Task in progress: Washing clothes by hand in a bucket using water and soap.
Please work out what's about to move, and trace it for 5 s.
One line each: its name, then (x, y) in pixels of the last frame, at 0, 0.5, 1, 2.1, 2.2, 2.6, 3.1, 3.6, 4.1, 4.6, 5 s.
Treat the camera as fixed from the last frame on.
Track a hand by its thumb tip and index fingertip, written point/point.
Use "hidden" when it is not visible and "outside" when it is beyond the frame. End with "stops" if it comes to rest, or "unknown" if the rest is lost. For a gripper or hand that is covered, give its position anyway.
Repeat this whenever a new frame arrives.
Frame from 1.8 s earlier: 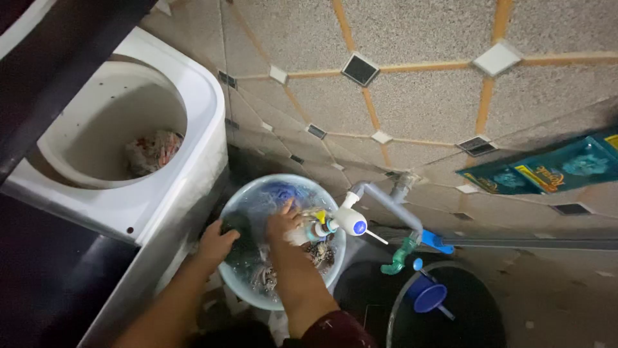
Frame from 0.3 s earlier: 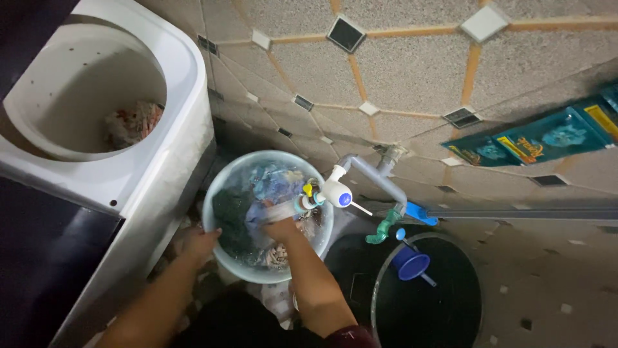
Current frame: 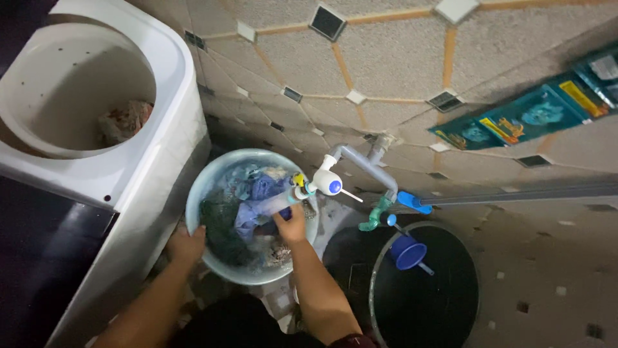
light blue plastic basin: (252, 217) (256, 215) (248, 219) (246, 212) (243, 212) (243, 219) (263, 210) (269, 208) (270, 213) (265, 210) (268, 208)
lavender-blue printed garment: (254, 211) (266, 209) (244, 222) (274, 221) stops
bunch of wet mixed clothes: (261, 227) (266, 226) (277, 219) (271, 218) (267, 220) (276, 219) (278, 217) (280, 213) (284, 212) (286, 202) (281, 201)
left hand: (203, 227)/(194, 227) (214, 218)/(213, 221) (202, 224)/(201, 218) (199, 204)/(200, 200) (198, 205)/(200, 202) (200, 216)/(200, 209) (234, 198)/(237, 191) (246, 198)/(243, 195) (243, 205)/(241, 203) (241, 198)/(244, 190) (245, 192)/(246, 188)
right hand: (271, 215)/(283, 194) (279, 200)/(292, 187) (236, 221)/(249, 207) (301, 200)/(306, 193) (287, 211)/(285, 207) (260, 222)/(271, 216) (276, 201)/(282, 196) (289, 195)/(293, 187) (262, 235)/(269, 215) (264, 201)/(276, 183) (267, 182)/(277, 169)

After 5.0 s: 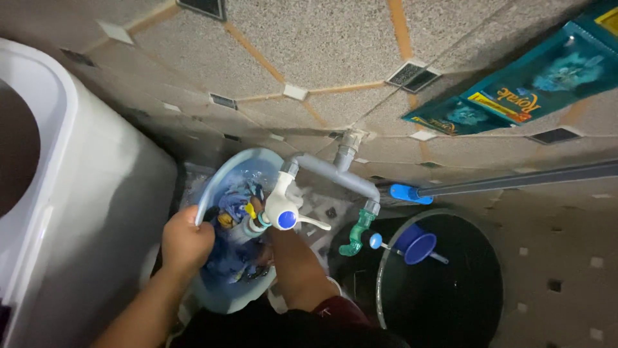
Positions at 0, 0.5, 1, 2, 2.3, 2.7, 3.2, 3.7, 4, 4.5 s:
light blue plastic basin: (241, 230) (223, 227) (260, 220) (254, 225) stops
pale gray-blue garment: hidden hidden (250, 234) (253, 235) (266, 244) (259, 249) (246, 253) (247, 254) (234, 240) (230, 232)
bunch of wet mixed clothes: (246, 227) (245, 230) (272, 218) stops
left hand: (203, 224)/(204, 218) (164, 232)/(164, 223) (221, 265)/(215, 258) (215, 231)/(217, 230) (259, 257)/(249, 238) (232, 223)/(234, 221) (216, 239)/(213, 220) (239, 257)/(248, 236) (212, 212)/(230, 212) (193, 213)/(184, 200)
right hand: (237, 199)/(245, 181) (230, 208)/(235, 193) (268, 206)/(260, 203) (292, 231)/(302, 233) (283, 223)/(268, 219) (275, 257)/(280, 242) (282, 244)/(287, 224) (284, 242)/(272, 230) (254, 262)/(261, 237) (275, 240)/(280, 215)

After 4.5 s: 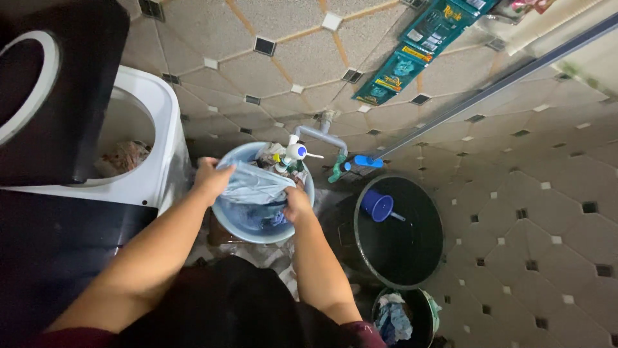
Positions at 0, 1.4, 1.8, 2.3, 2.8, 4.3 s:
left hand: (235, 167)/(225, 165) (258, 173)/(266, 177) (256, 179)/(252, 174) (261, 194)/(262, 176) (245, 167)/(256, 162) (247, 169)/(259, 172)
right hand: (283, 188)/(284, 174) (271, 199)/(281, 189) (284, 191)/(275, 180) (268, 200)/(270, 188) (283, 204)/(284, 205) (293, 198)/(290, 207)

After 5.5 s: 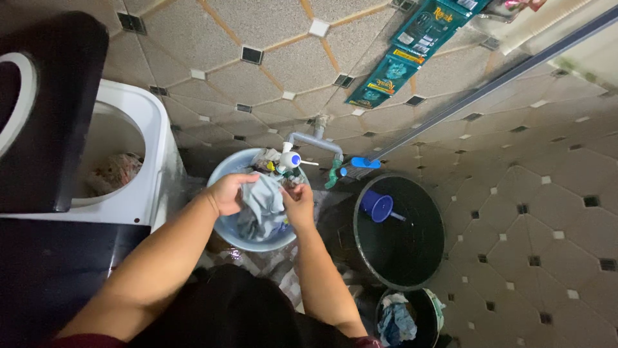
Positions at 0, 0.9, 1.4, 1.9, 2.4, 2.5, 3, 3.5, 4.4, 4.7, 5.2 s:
pale gray-blue garment: (262, 205) (280, 189) (255, 182) (264, 174) (252, 196) (262, 201) (261, 206) (247, 193) (284, 212) (286, 210) (253, 191)
left hand: (257, 176)/(270, 182) (253, 214)/(241, 209) (251, 168)/(262, 169) (213, 154)/(211, 151) (253, 177)/(255, 185) (263, 183)/(269, 186) (257, 206)/(256, 200) (234, 208)/(231, 192) (264, 196)/(262, 190) (272, 193)/(273, 193) (229, 171)/(224, 172)
right hand: (283, 189)/(293, 191) (307, 163)/(301, 162) (269, 187)/(262, 202) (334, 160)/(328, 152) (279, 212)/(276, 205) (271, 217)/(277, 202) (276, 207)/(277, 207) (265, 183)/(255, 180) (309, 196)/(292, 190) (311, 196)/(297, 195) (293, 195)/(286, 192)

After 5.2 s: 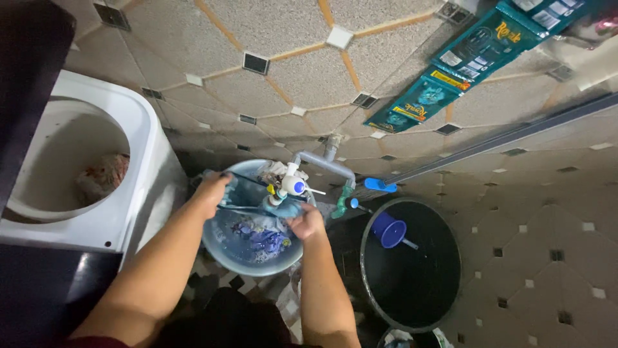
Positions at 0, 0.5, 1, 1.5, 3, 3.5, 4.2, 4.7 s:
pale gray-blue garment: (255, 196) (259, 208) (271, 219) (249, 216) (258, 180) (235, 180) (161, 187) (98, 192)
lavender-blue printed garment: (264, 239) (264, 239) (264, 239) (264, 239) (264, 239) (264, 239) (264, 239) (249, 235)
left hand: (231, 174)/(226, 173) (234, 201)/(236, 195) (273, 238)/(275, 219) (237, 174)/(251, 189) (270, 199)/(267, 194) (232, 207)/(213, 180) (199, 183)/(175, 162) (234, 225)/(229, 212)
right hand: (298, 203)/(291, 199) (286, 205)/(286, 195) (261, 225)/(261, 203) (244, 245)/(239, 237) (246, 167)/(251, 167) (217, 180)/(237, 149) (212, 174)/(214, 160) (259, 239)/(276, 215)

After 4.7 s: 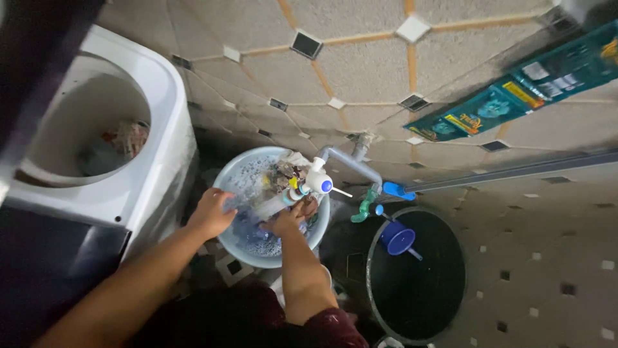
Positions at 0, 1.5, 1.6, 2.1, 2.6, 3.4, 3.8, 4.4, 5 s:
lavender-blue printed garment: (251, 224) (251, 189) (242, 177) (265, 192) (280, 207) (274, 206) (261, 203) (264, 232) (275, 215)
left hand: (235, 211)/(231, 196) (238, 174)/(243, 164) (225, 154)/(232, 145) (262, 201)/(260, 184) (244, 187)/(245, 185) (234, 176)/(234, 157) (253, 192)/(250, 171) (269, 203)/(264, 189) (224, 170)/(239, 171)
right hand: (259, 228)/(279, 204) (309, 200)/(303, 198) (312, 200)/(305, 198) (261, 204)/(259, 201) (315, 205)/(324, 188) (318, 201)/(330, 184) (272, 208)/(283, 185) (270, 207)/(265, 205) (317, 199)/(313, 202)

